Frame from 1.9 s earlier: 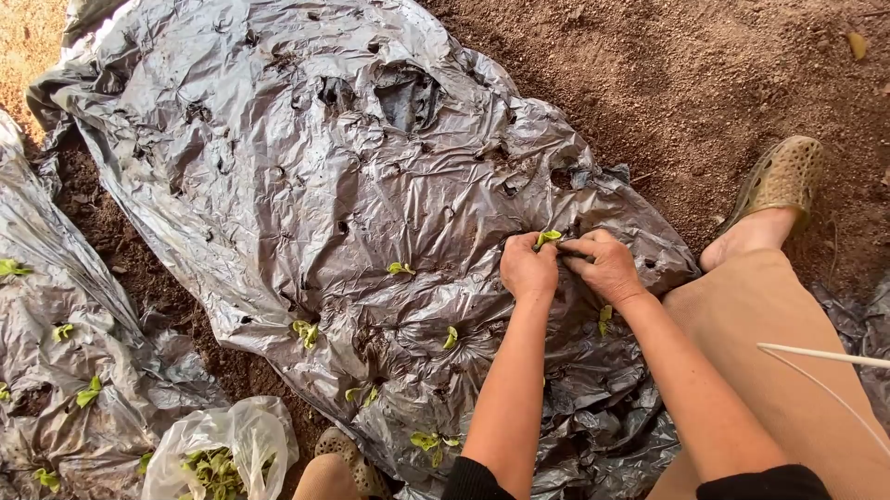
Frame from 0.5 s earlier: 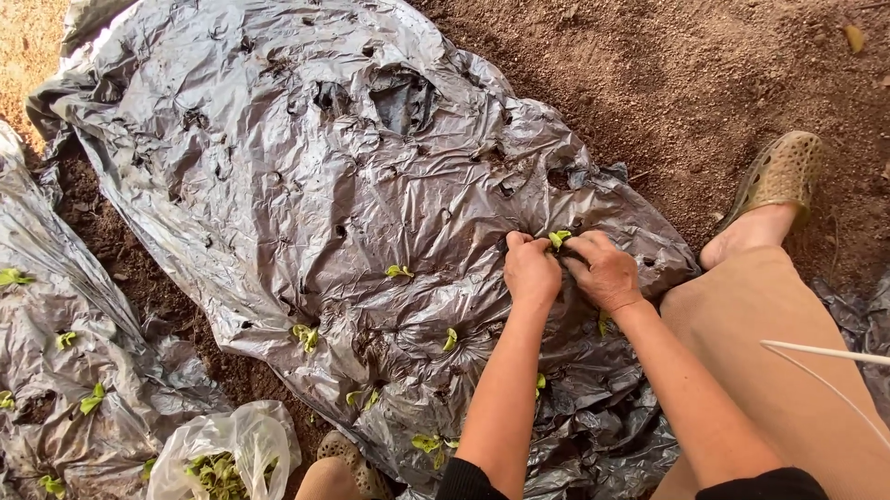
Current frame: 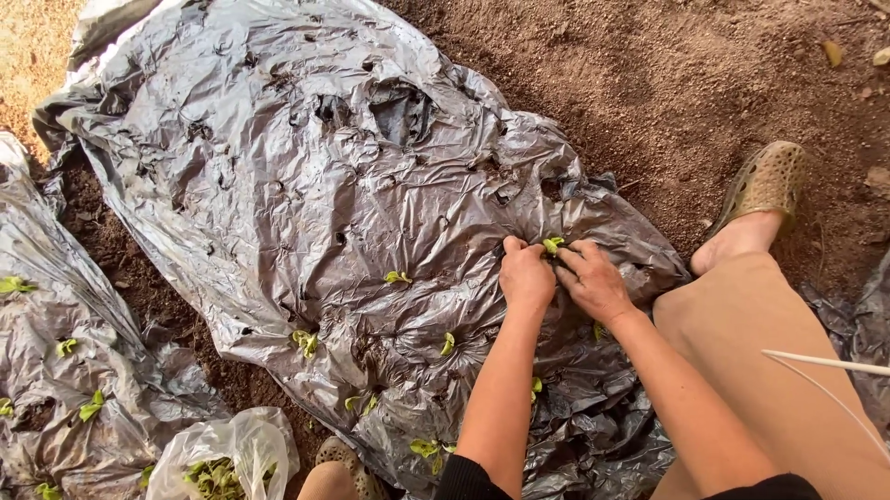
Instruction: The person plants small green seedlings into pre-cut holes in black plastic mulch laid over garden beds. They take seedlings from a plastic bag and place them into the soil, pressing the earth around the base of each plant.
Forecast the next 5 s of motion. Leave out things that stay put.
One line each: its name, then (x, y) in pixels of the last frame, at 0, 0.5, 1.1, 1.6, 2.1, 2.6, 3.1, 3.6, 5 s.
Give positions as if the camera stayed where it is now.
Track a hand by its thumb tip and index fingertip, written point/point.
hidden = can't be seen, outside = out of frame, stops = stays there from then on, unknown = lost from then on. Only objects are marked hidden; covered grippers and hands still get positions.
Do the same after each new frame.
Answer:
left hand: (538, 259)/(539, 250) (545, 270)/(534, 236) (196, 496)/(203, 416) outside outside/(166, 474) outside/(173, 488) (194, 479)/(202, 483) (183, 499)/(184, 490) outside/(195, 488)
right hand: (557, 270)/(557, 253) (560, 262)/(560, 238) (640, 260)/(624, 217) (547, 369)/(527, 326) (577, 369)/(549, 331) (581, 374)/(550, 337) (586, 378)/(553, 341) (590, 377)/(555, 339) (596, 375)/(561, 339)

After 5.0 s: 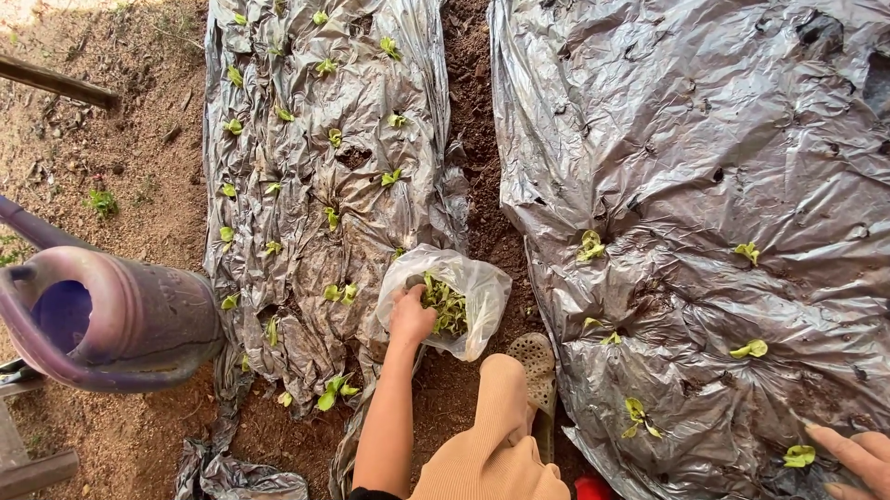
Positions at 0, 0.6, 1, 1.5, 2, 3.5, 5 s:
left hand: (425, 314)/(423, 288) (421, 308)/(425, 295) (440, 295)/(424, 297) (425, 297)/(417, 290) (427, 315)/(427, 310) (435, 305)/(437, 300) (455, 312)/(449, 300)

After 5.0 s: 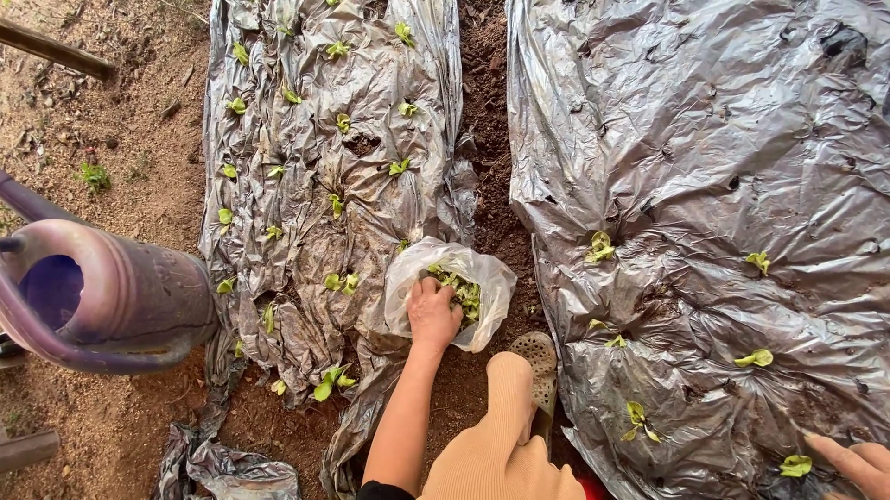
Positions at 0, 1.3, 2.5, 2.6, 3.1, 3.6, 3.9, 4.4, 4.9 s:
small bunch of green seedlings: hidden hidden hidden hidden (410, 304) (429, 309) (443, 316) (448, 322) (441, 326)
left hand: (458, 307)/(452, 295) (442, 298)/(439, 290) (445, 292)/(436, 290) (435, 291)/(432, 293) (419, 315)/(410, 315) (418, 309)/(413, 298) (434, 330)/(429, 309) (443, 337)/(438, 316) (434, 336)/(430, 315)
right hand: (817, 489)/(806, 431) (820, 492)/(808, 435) (823, 494)/(809, 436) (826, 498)/(813, 438) (822, 499)/(809, 437) (810, 483)/(796, 423) (600, 373)/(613, 374) (466, 341)/(449, 318) (455, 338)/(450, 335)

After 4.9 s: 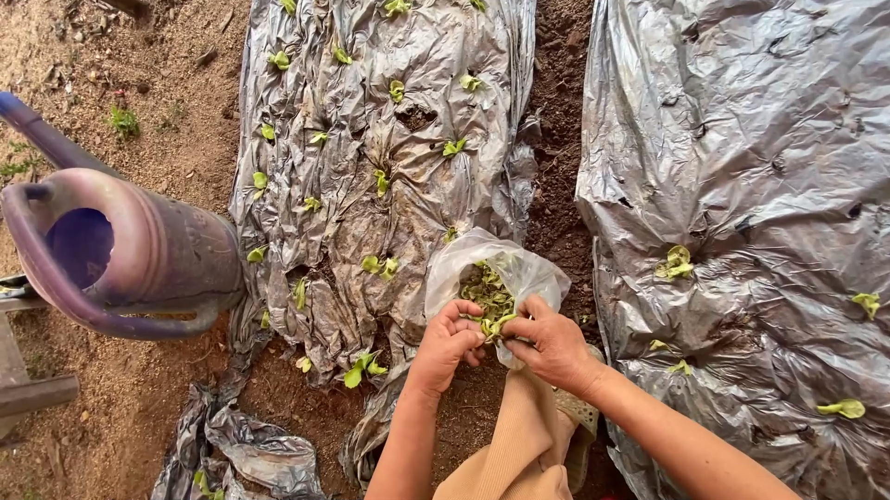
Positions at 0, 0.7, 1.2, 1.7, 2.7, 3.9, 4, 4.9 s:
small bunch of green seedlings: (491, 328) (475, 325) (490, 341) (481, 324) (519, 326) (725, 419) (771, 447) outside
left hand: (482, 338)/(478, 313) (457, 329)/(457, 306) (480, 350)/(473, 309) (469, 334)/(456, 303) (511, 353)/(495, 305) (691, 413)/(726, 380) (733, 427)/(778, 400) outside
right hand: (506, 342)/(501, 339) (504, 344)/(490, 309) (510, 349)/(484, 320) (512, 344)/(501, 286) (522, 332)/(515, 320) (732, 400)/(721, 372) (790, 443)/(777, 404) outside

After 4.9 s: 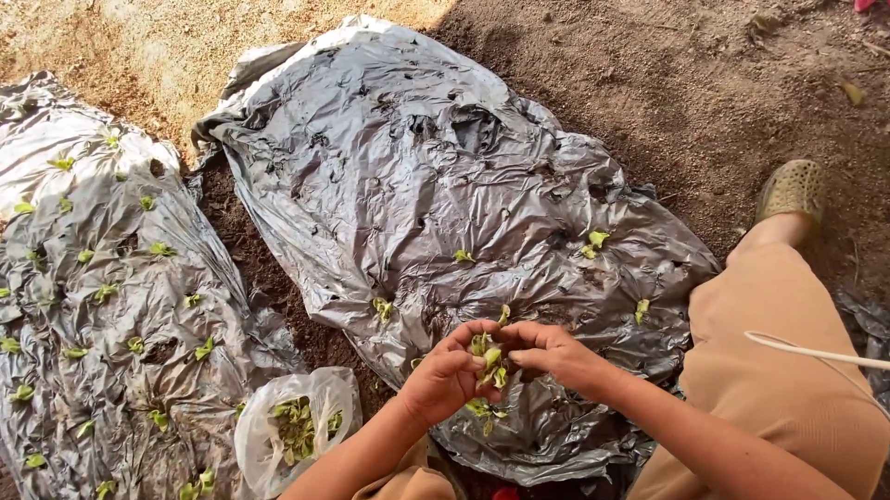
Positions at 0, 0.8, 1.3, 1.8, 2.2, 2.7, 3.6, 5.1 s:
small bunch of green seedlings: (489, 360) (498, 353) (507, 357) (511, 348) (496, 342) (476, 230) (509, 189) (513, 198)
left hand: (482, 365)/(494, 327) (496, 354)/(501, 312) (506, 331)/(529, 308) (510, 328)/(520, 329) (510, 346)/(507, 342) (495, 245)/(493, 241) (520, 185)/(518, 177) (519, 197)/(514, 189)
right hand: (512, 356)/(489, 339) (510, 360)/(511, 348) (522, 349)/(520, 341) (526, 329)/(536, 331) (517, 336)/(525, 340) (552, 267)/(556, 263) (531, 201)/(546, 179) (537, 207)/(552, 183)

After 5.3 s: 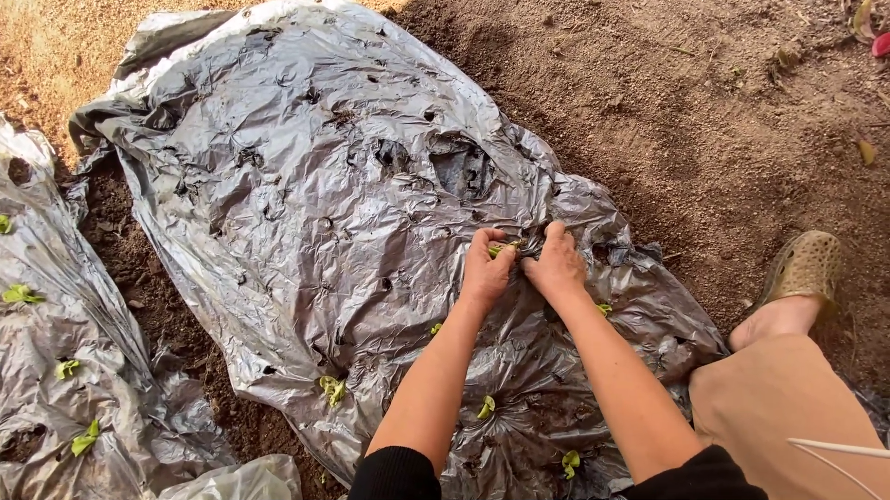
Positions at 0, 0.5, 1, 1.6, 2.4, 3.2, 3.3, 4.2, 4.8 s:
small bunch of green seedlings: (501, 250) (501, 248) (506, 245) (512, 246) (509, 245) (505, 249) (509, 250) (522, 255) (523, 253)
left hand: (508, 249)/(501, 236) (509, 249)/(503, 237) (520, 244)/(509, 232) (518, 246)/(510, 236) (518, 247)/(510, 235) (519, 254)/(521, 246) (522, 255)/(523, 249) (519, 259)/(515, 254) (513, 265)/(522, 247)
right hand: (527, 261)/(547, 235) (531, 263)/(542, 230) (547, 277)/(536, 262) (539, 273)/(535, 262) (536, 274)/(531, 257) (536, 275)/(538, 253) (537, 277)/(539, 255) (539, 279)/(528, 260) (533, 280)/(531, 273)

